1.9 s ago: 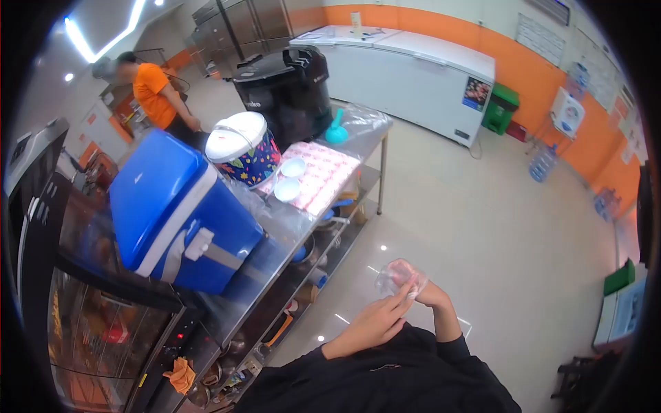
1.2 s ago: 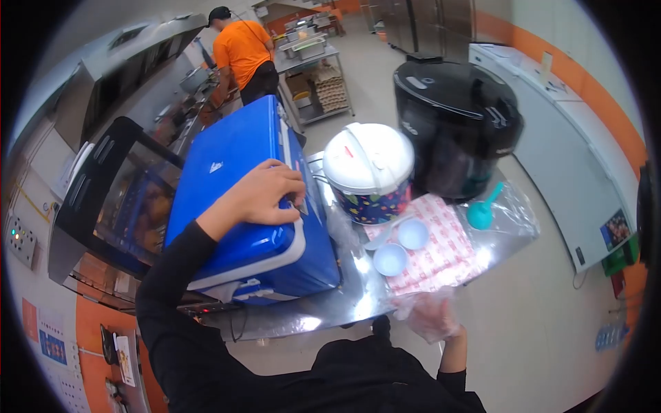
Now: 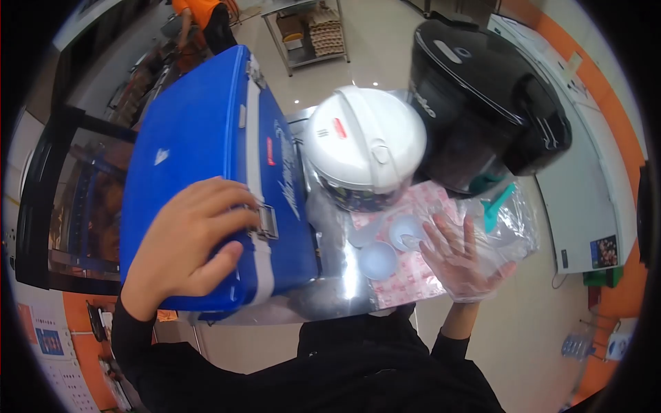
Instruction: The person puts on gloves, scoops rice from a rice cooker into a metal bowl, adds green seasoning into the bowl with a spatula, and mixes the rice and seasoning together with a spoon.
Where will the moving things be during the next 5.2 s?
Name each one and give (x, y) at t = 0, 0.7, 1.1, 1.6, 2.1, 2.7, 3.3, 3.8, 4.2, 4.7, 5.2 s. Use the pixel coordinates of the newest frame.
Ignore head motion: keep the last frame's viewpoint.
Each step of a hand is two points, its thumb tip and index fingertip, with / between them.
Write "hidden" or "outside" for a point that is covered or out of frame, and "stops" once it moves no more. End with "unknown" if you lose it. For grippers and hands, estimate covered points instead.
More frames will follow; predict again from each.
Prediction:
metal mixing bowl: (333, 337) (333, 337) (333, 337) (333, 337) (346, 282) (330, 346) (386, 365) (457, 238) stops
blue plastic scoop: (336, 295) (336, 295) (336, 295) (336, 295) (336, 295) (328, 351) (388, 371) (463, 239) (460, 235) stops
white rice paddle: hidden hidden hidden hidden hidden (329, 325) (380, 337) (460, 208) stops
black rice cooker lid: (487, 81) (487, 81) (487, 81) (487, 81) (487, 81) (487, 81) (487, 81) (487, 81) (487, 81) (501, 69) (517, 66)
left hand: (237, 258)/(250, 222) (494, 370)/(488, 367) (481, 410)/(476, 407) outside outside (352, 412)/(349, 408) (310, 403)/(310, 388) (449, 329)/(445, 320) (483, 313)/(471, 309) (524, 332)/(514, 335) (542, 279)/(532, 284)
right hand: (519, 263)/(468, 212) (527, 332)/(495, 297) (488, 354)/(471, 334) (402, 389)/(389, 378) (358, 278)/(356, 280) (365, 349)/(363, 342) (430, 351)/(431, 346) (481, 246)/(486, 240) (544, 232)/(526, 226) (573, 125)/(545, 94) (578, 98)/(541, 69)

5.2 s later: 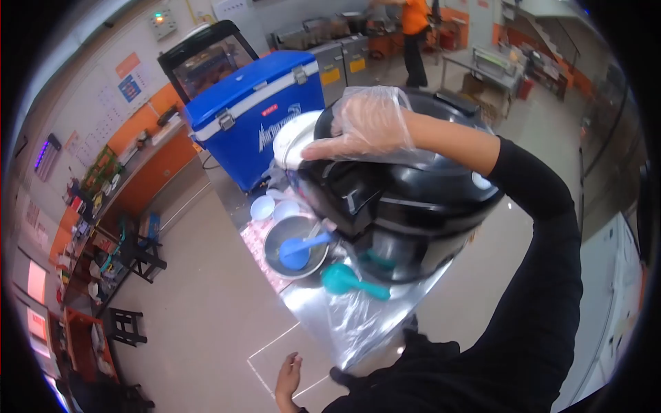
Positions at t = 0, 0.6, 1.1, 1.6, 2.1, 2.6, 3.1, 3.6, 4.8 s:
metal mixing bowl: (295, 247) (290, 249) (288, 251) (272, 304) (320, 377) outside outside hidden hidden
blue plastic scoop: (299, 250) (299, 250) (291, 251) (279, 305) (320, 381) (272, 273) (289, 248) hidden hidden
white rice paddle: (313, 231) hidden hidden (297, 280) (294, 359) outside outside hidden hidden
black rice cooker lid: (405, 150) (462, 38) (479, 48) stops
left hand: (298, 360)/(296, 356) (287, 270)/(280, 282) (292, 273)/(277, 276) (294, 340)/(275, 344) (351, 411)/(312, 407) outside outside unknown
right hand: (312, 159)/(359, 137) (495, 38)/(500, 48) (486, 59)/(490, 65) (529, 91)/(523, 88) (357, 376)/(325, 368) (297, 309)/(292, 285) (271, 261)/(276, 249) unknown

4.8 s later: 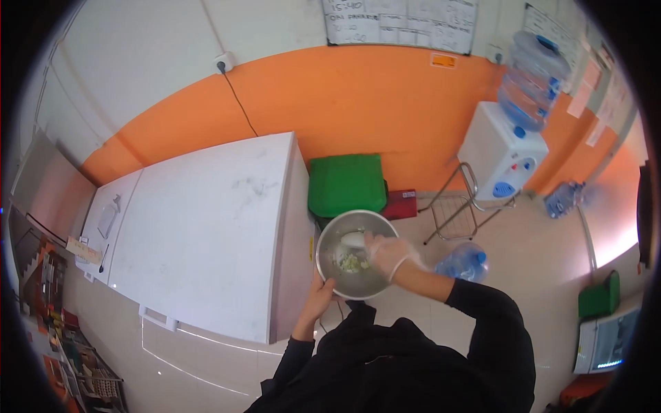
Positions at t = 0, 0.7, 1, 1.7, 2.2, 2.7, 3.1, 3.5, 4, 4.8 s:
metal mixing bowl: (357, 254) (317, 194) (309, 196) (326, 174) (329, 175) (321, 176) (331, 224) (365, 370) outside outside
white rice paddle: (356, 241) (309, 181) (315, 180) (328, 144) (336, 158) (342, 161) (357, 186) (335, 273) outside hidden
left hand: (333, 283)/(322, 258) (305, 219)/(293, 207) (301, 215)/(290, 205) (323, 184)/(307, 182) (328, 185)/(312, 182) (326, 187)/(307, 181) (331, 234)/(316, 240) (384, 372)/(374, 378) outside outside
right hand: (380, 253)/(377, 241) (331, 195)/(319, 188) (322, 193)/(327, 195) (341, 158)/(344, 159) (341, 173)/(345, 175) (354, 175)/(352, 174) (371, 193)/(373, 192) (343, 271)/(344, 266) outside/(264, 405) outside

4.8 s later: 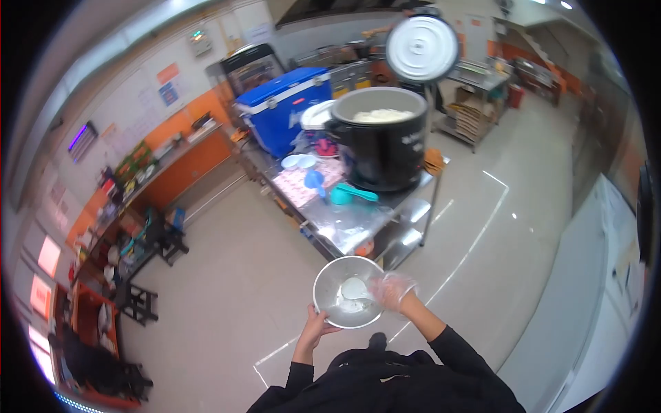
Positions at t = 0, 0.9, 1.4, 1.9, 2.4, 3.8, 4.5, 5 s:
metal mixing bowl: (350, 292) (338, 236) (349, 208) stops
white rice paddle: (358, 290) (344, 220) (358, 184) (361, 150) stops
teal plastic scoop: (345, 194) (344, 185) (398, 106) (384, 109) (386, 124) (369, 99) (354, 204) (378, 104)
left hand: (328, 312)/(320, 303) (343, 254)/(328, 266) (345, 222)/(333, 229) (343, 186)/(321, 186) (353, 140)/(334, 133) (335, 228)/(324, 231) (338, 225)/(337, 227) (342, 225)/(341, 227)
right hand: (373, 288)/(376, 282) (355, 182)/(343, 174) (411, 94)/(399, 84) (395, 102)/(393, 98) (395, 117)/(393, 116) (375, 93)/(375, 100) (368, 194)/(362, 183) (388, 95)/(374, 82)

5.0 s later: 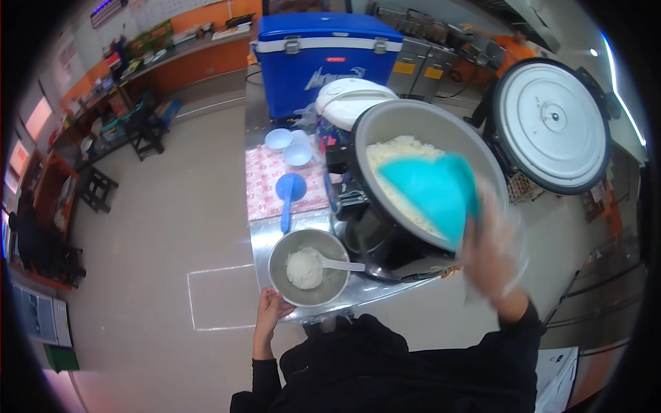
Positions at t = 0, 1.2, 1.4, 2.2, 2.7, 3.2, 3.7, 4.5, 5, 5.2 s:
teal plastic scoop: (436, 196) (429, 149) (424, 160) (422, 210) (429, 212) (457, 161) (360, 232) (305, 273) (308, 286) (309, 284)
left hand: (279, 293)/(278, 291) (340, 223)/(332, 194) (342, 221)/(334, 191) (342, 223)/(333, 190) (339, 224)/(329, 193) (264, 277)/(252, 264) (273, 286)/(270, 283) (273, 286)/(274, 285) stops
right hand: (466, 216)/(466, 174) (451, 162)/(451, 150) (445, 168)/(445, 159) (442, 215)/(441, 205) (450, 215)/(442, 199) (464, 181)/(454, 193) (379, 264)/(370, 267) (327, 299)/(308, 274) (331, 299)/(316, 274) (329, 303)/(314, 278)

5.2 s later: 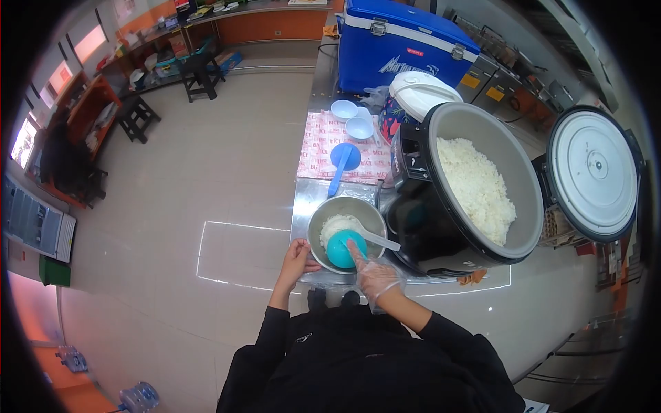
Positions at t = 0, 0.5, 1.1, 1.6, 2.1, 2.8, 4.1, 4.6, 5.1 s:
teal plastic scoop: (346, 249) (348, 245) (350, 240) (534, 167) (481, 147) (460, 175) (468, 207) (495, 215) (481, 215)
left hand: (307, 245)/(309, 244) (307, 247)/(309, 246) (307, 246)/(309, 245) (300, 232)/(294, 220) (408, 202)/(400, 164) (405, 190)/(402, 167) stops
right hand: (360, 272)/(353, 244) (364, 259)/(367, 232) (365, 253)/(369, 233) (540, 207)/(542, 185) (500, 159)/(501, 153) (478, 184)/(477, 179) (492, 217)/(489, 210) (517, 222)/(514, 210) (508, 232)/(505, 214)

